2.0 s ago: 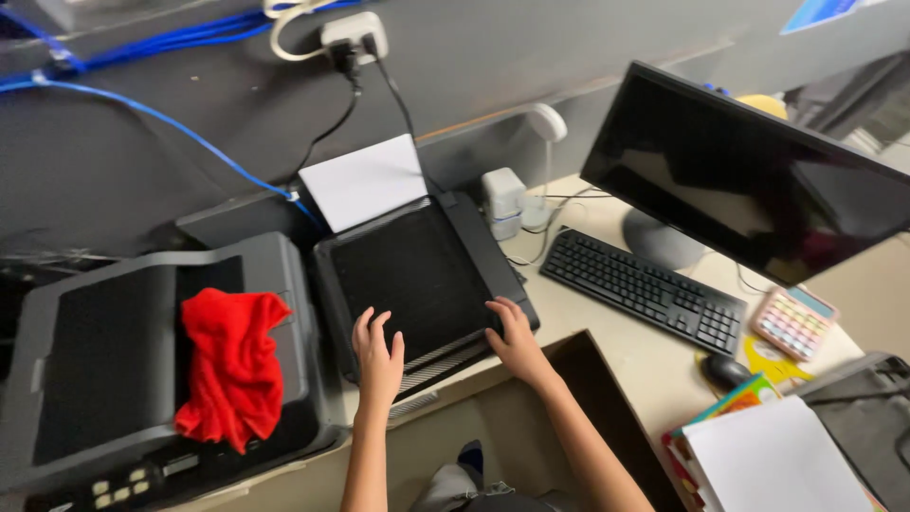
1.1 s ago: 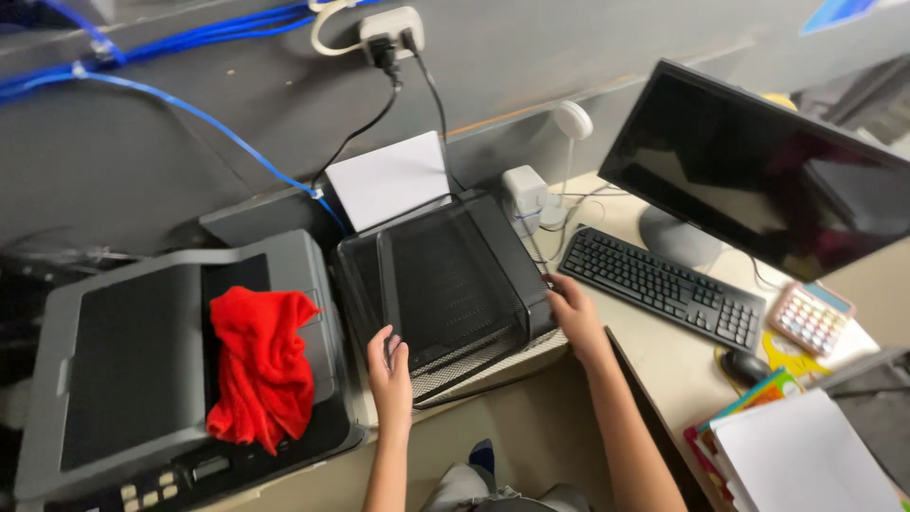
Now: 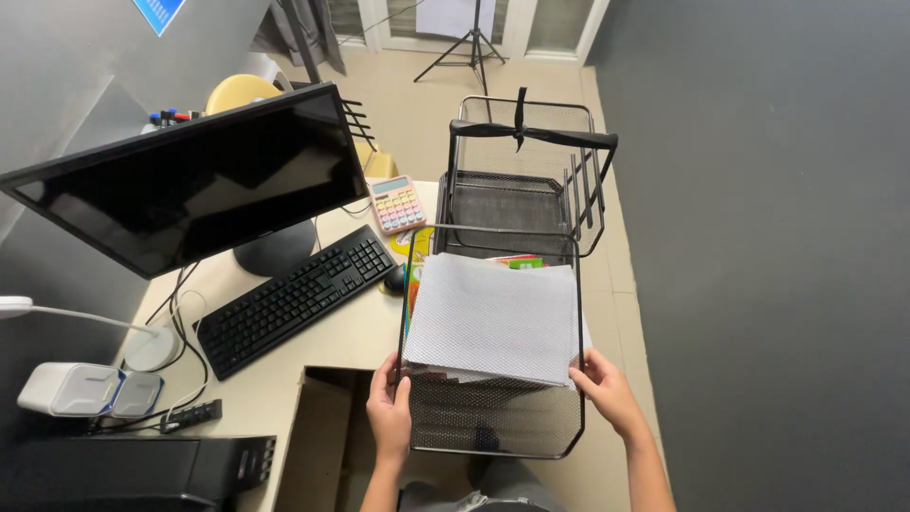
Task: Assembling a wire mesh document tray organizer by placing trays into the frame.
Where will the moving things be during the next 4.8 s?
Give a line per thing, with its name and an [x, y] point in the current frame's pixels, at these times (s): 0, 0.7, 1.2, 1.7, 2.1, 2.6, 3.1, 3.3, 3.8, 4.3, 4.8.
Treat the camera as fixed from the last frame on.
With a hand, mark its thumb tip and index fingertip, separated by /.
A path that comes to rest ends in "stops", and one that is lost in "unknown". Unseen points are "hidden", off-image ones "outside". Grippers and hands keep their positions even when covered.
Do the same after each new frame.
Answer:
black wire mesh tray: [493, 338] [410, 366] [467, 335] [515, 324] [514, 317] [520, 306] [521, 273] [520, 270] [506, 267] stops
left hand: [406, 378]/[396, 353] [342, 440]/[323, 424] [392, 391]/[380, 375] [432, 338]/[426, 320] [432, 331]/[428, 313] [435, 325]/[430, 307] [442, 295]/[436, 280] [441, 291]/[437, 276] [437, 273]/[429, 255] [451, 243]/[433, 207] [448, 250]/[435, 208]
right hand: [571, 370]/[572, 370] [488, 345]/[499, 339] [536, 338]/[543, 339] [582, 335]/[585, 340] [584, 330]/[585, 332] [584, 321]/[586, 325] [585, 318]/[589, 290] [582, 312]/[589, 284] [572, 294]/[578, 270] [568, 255]/[594, 217] [568, 244]/[589, 206]

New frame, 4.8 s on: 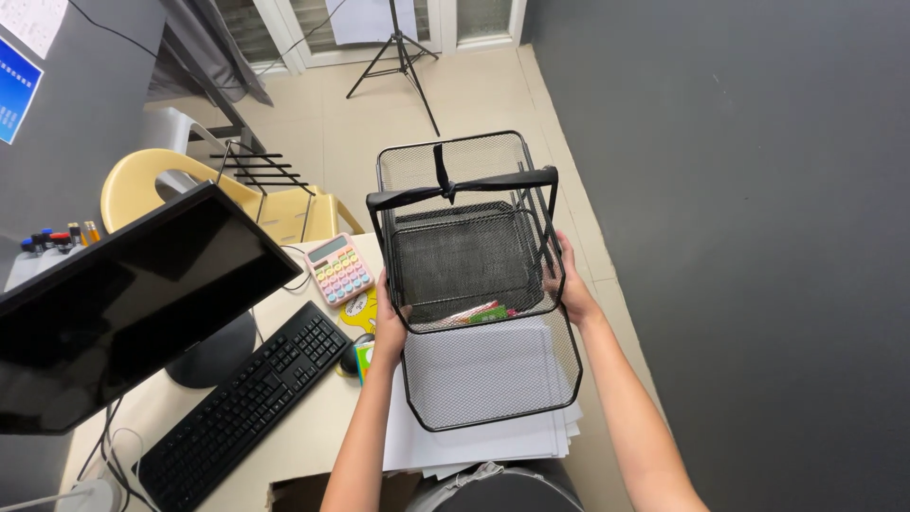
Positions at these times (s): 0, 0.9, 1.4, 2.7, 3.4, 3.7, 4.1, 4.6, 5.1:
black wire mesh tray: [481, 321] [485, 318] [484, 313] [482, 306] [482, 308] [481, 303] [483, 304] [483, 296] [484, 292]
left hand: [410, 312]/[386, 267] [415, 298]/[391, 269] [420, 306]/[390, 265] [422, 309]/[390, 263] [417, 298]/[391, 267] [417, 291]/[391, 270] [419, 289]/[390, 272] [423, 293]/[395, 265] [422, 284]/[395, 269]

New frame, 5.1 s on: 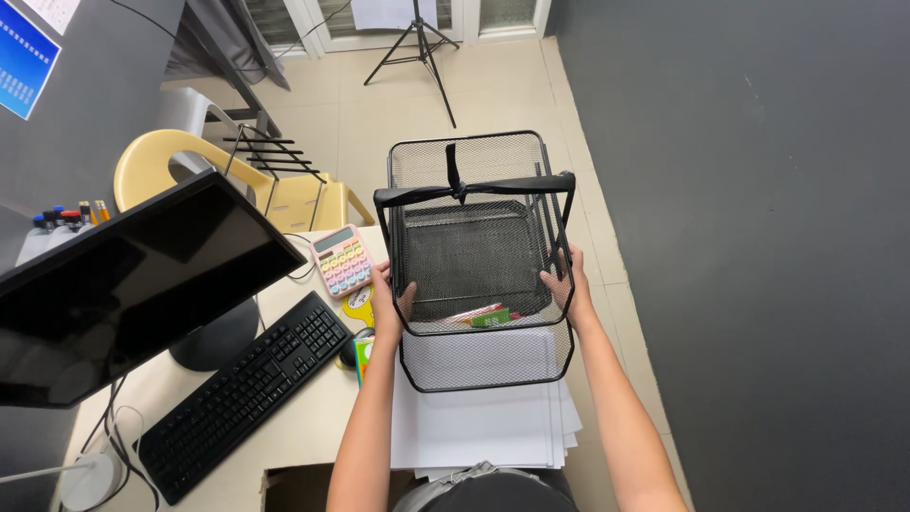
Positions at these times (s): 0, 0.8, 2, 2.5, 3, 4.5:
black wire mesh tray: [478, 292] [476, 283] [470, 270] [469, 263] [468, 256] [469, 248]
left hand: [415, 280]/[389, 263] [417, 291]/[390, 261] [416, 295]/[388, 261] [409, 282]/[384, 266] [406, 281]/[386, 262] [387, 281]/[388, 262]
right hand: [540, 277]/[559, 243] [541, 272]/[554, 245] [532, 281]/[547, 251] [535, 273]/[556, 249] [528, 281]/[547, 246] [561, 265]/[550, 246]

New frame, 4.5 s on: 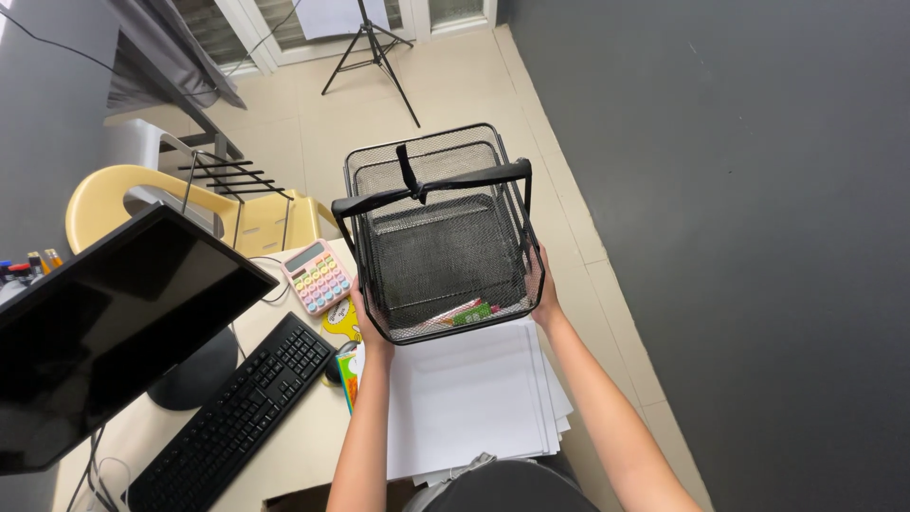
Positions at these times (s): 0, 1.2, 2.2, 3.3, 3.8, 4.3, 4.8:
left hand: [366, 289]/[365, 270] [364, 322]/[382, 313] [376, 352]/[377, 338] outside outside outside outside
right hand: [537, 249]/[525, 232] [549, 281]/[534, 276] [550, 315]/[550, 297] outside outside outside outside

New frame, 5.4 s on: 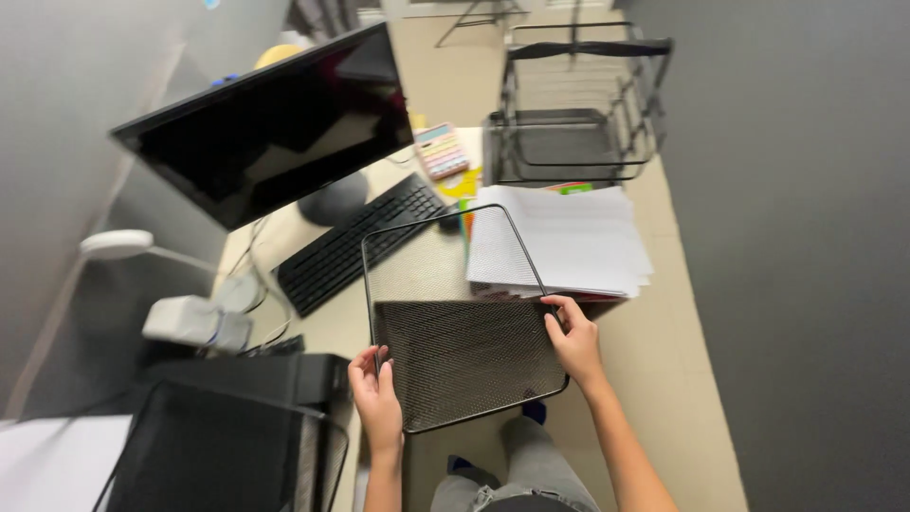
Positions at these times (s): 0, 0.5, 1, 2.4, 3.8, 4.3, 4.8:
black wire mesh tray: [461, 316] [567, 274] [577, 253] [564, 247] [562, 272] stops
left hand: [384, 364]/[374, 349] [500, 296]/[493, 282] [520, 274]/[517, 261] [512, 258]/[505, 244] [509, 211]/[502, 211] [503, 214]/[497, 210] [510, 202]/[493, 179]
right hand: [547, 316]/[546, 300] [655, 289]/[656, 274] [666, 266]/[671, 252] [644, 264]/[652, 245] [624, 215]/[622, 211] [624, 210]/[633, 196] [610, 205]/[635, 176]

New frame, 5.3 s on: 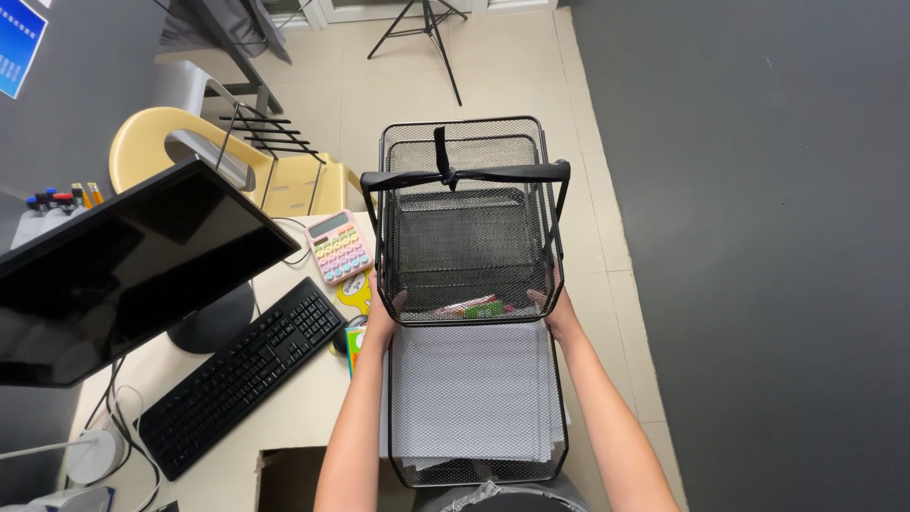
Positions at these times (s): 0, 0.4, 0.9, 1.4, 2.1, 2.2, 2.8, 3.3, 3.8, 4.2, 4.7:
black wire mesh tray: [472, 374] [473, 369] [470, 362] [469, 365] [468, 355] [470, 352] [469, 356] [465, 351] [466, 352] [465, 344] [467, 343]

